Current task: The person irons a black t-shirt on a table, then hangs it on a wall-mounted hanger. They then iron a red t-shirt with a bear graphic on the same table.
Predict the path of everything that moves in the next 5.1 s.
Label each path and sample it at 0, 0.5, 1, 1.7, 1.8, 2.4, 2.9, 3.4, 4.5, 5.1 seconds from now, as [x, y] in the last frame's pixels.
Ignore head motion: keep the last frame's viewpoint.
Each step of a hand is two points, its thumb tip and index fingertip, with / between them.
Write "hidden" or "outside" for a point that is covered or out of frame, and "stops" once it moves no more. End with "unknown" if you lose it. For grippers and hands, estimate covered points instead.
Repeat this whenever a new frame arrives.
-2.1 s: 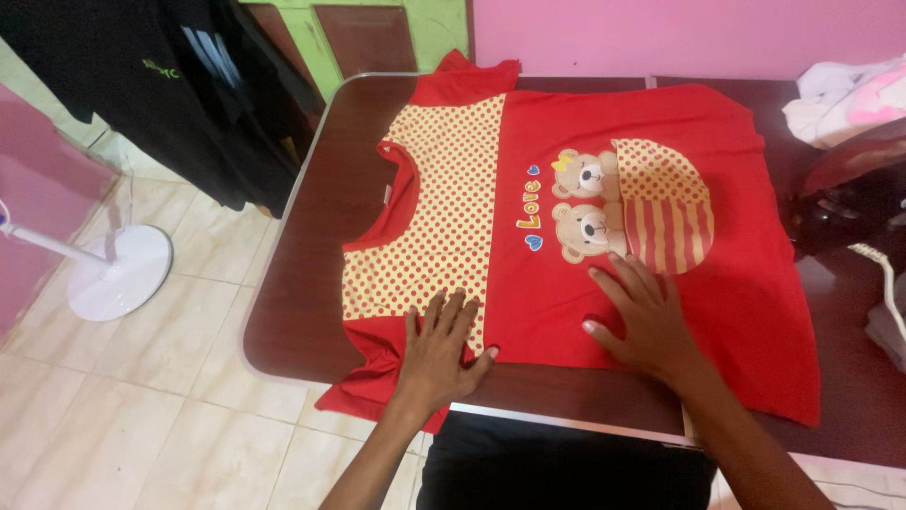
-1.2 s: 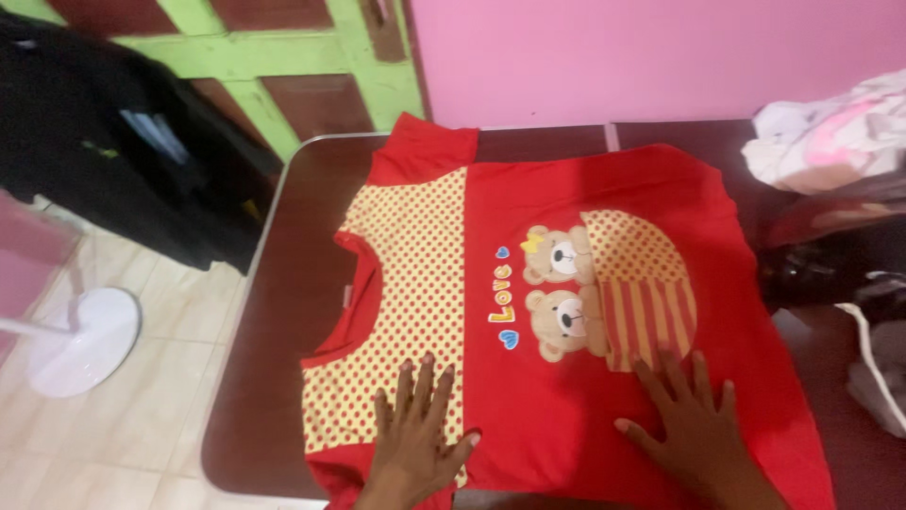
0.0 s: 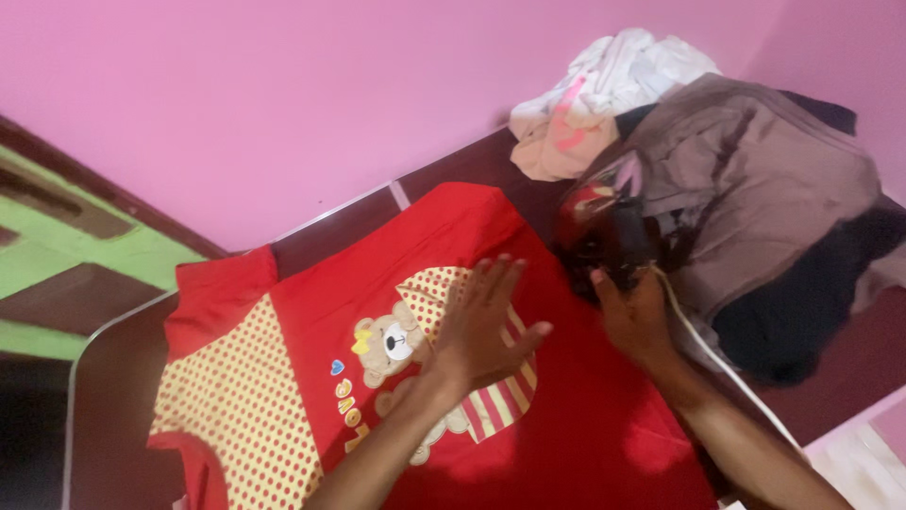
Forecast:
black clothes iron: [612, 238] [444, 247] [216, 412] [207, 400] [217, 399] [227, 396] [217, 413] [254, 394] [248, 387] [276, 382]
left hand: [545, 327]/[512, 259] [239, 408]/[204, 379] [176, 428]/[152, 409] [187, 422]/[169, 405] [188, 421]/[170, 405] [192, 424]/[169, 406] [209, 421]/[176, 398] [207, 420]/[176, 397] [233, 412]/[206, 389] [234, 413]/[202, 388]
right hand: [599, 274]/[611, 267] [467, 298]/[487, 269] [178, 401]/[172, 350] [157, 391]/[137, 358] [166, 391]/[147, 358] [182, 383]/[163, 350] [167, 400]/[150, 362] [206, 381]/[195, 342] [202, 370]/[189, 333] [231, 362]/[220, 318]

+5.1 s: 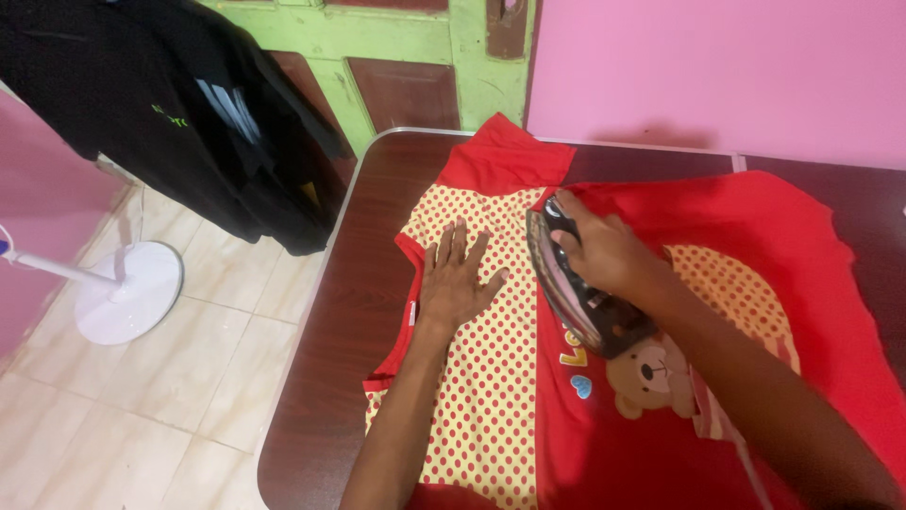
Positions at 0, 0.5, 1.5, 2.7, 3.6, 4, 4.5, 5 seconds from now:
black clothes iron: [585, 280] [650, 268] [656, 273] [684, 264] [740, 284] [781, 279] [787, 268] [837, 292]
left hand: [507, 272]/[484, 230] [500, 268]/[477, 229] [571, 324]/[547, 262] [608, 271]/[591, 224] [630, 263]/[613, 217] stops
right hand: [558, 233]/[567, 187] [627, 212]/[641, 168] [635, 220]/[648, 176] [658, 210]/[670, 167] [719, 229]/[727, 183] [764, 221]/[780, 177] [779, 209]/[799, 170] [840, 232]/[872, 188]

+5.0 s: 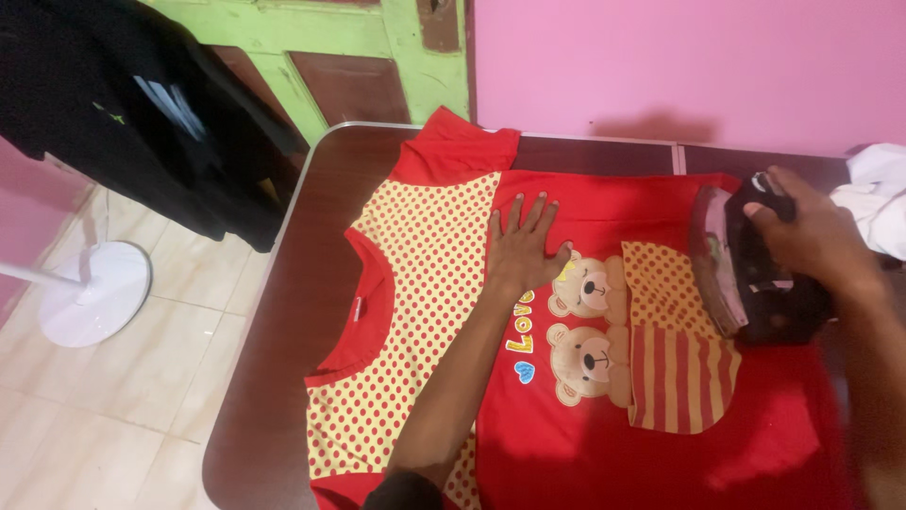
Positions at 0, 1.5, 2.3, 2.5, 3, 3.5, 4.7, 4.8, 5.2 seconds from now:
black clothes iron: [755, 266] [440, 292] [452, 285] [479, 279] [459, 295] [497, 287] [487, 293] [485, 290] [530, 282]
left hand: [568, 247]/[550, 200] [392, 269]/[388, 239] [407, 277]/[404, 243] stops
right hand: [751, 209]/[779, 167] [414, 259]/[411, 211] [430, 249]/[432, 202] [456, 241]/[463, 194] [432, 261]/[429, 214] [476, 246]/[479, 203] [462, 256]/[460, 211] [461, 250]/[463, 206] [521, 237]/[529, 194]

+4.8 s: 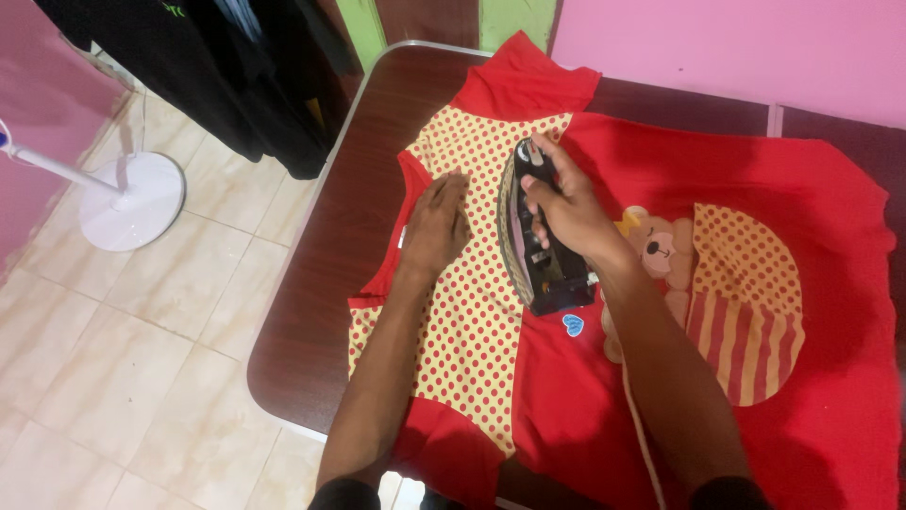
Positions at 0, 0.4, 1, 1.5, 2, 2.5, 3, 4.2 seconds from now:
black clothes iron: [544, 232] [593, 231] [594, 230] [617, 252] [637, 234] [631, 243] [695, 231] [755, 284]
left hand: [458, 209]/[463, 178] [458, 207]/[463, 178] [530, 242]/[522, 199] [528, 245]/[518, 201] [527, 249]/[518, 203] [532, 249]/[517, 200] [532, 247]/[519, 198] [654, 270]/[653, 220]
right hand: [527, 186]/[534, 138] [594, 180]/[611, 133] [593, 182]/[606, 135] [610, 203]/[613, 154] [639, 183]/[653, 136] [625, 195]/[632, 146] [709, 176]/[722, 124] [762, 232]/[780, 177]

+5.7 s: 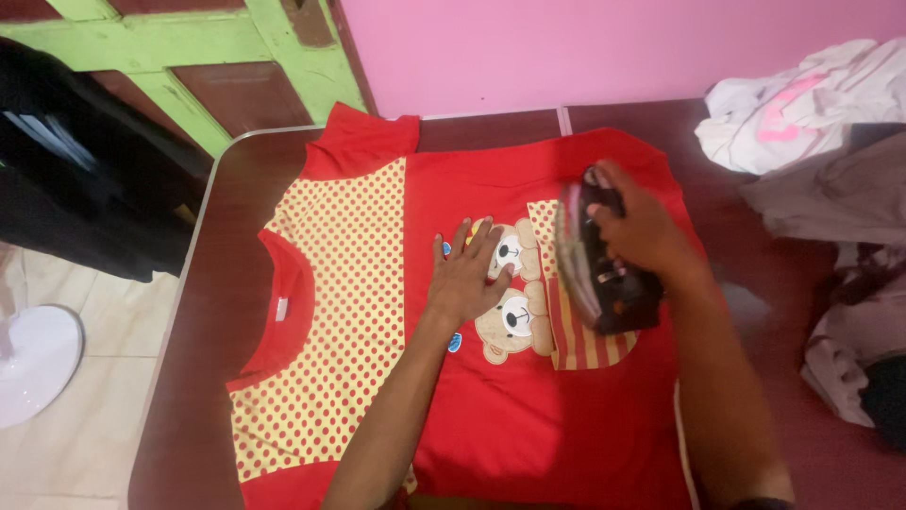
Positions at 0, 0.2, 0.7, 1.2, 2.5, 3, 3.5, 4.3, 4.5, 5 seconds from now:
black clothes iron: [606, 255] [655, 247] [649, 245] [663, 247] [349, 328] [365, 310] [347, 323] [357, 321] [385, 313] [372, 332]
left hand: [509, 270]/[495, 228] [511, 271]/[497, 229] [509, 270]/[496, 229] [506, 267]/[492, 227] [272, 314]/[271, 275] [299, 315]/[298, 279] [303, 306]/[297, 280] [310, 306]/[305, 282] [307, 306]/[305, 282] [331, 318]/[321, 278]
right hand: [593, 213]/[601, 164] [647, 202]/[653, 163] [643, 201]/[644, 159] [655, 202]/[649, 175] [305, 300]/[288, 259] [329, 275]/[318, 237] [308, 284]/[295, 247] [321, 281]/[304, 249] [350, 271]/[330, 239] [334, 295]/[314, 261]

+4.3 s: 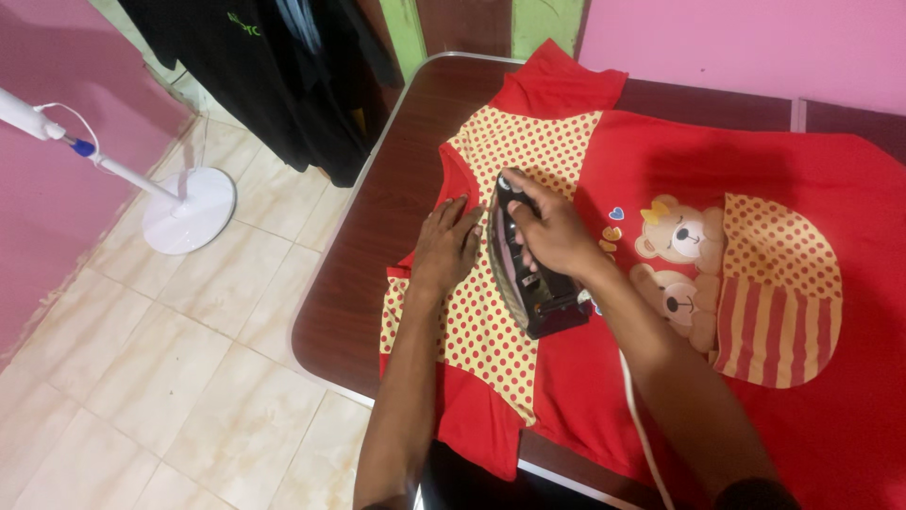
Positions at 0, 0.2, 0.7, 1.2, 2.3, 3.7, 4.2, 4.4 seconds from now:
black clothes iron: [534, 259] [566, 261] [549, 275] [590, 287] [574, 287] [667, 295] [673, 283] [689, 298]
left hand: [477, 231]/[479, 207] [475, 230]/[479, 206] [494, 248]/[500, 207] [492, 244]/[500, 209] [521, 243]/[524, 213] [532, 251]/[528, 220] stops
right hand: [516, 209]/[506, 172] [549, 208]/[537, 170] [527, 226]/[515, 187] [566, 233]/[554, 192] [556, 231]/[546, 191] [649, 244]/[650, 199] [667, 232]/[682, 187] [674, 253]/[683, 204]

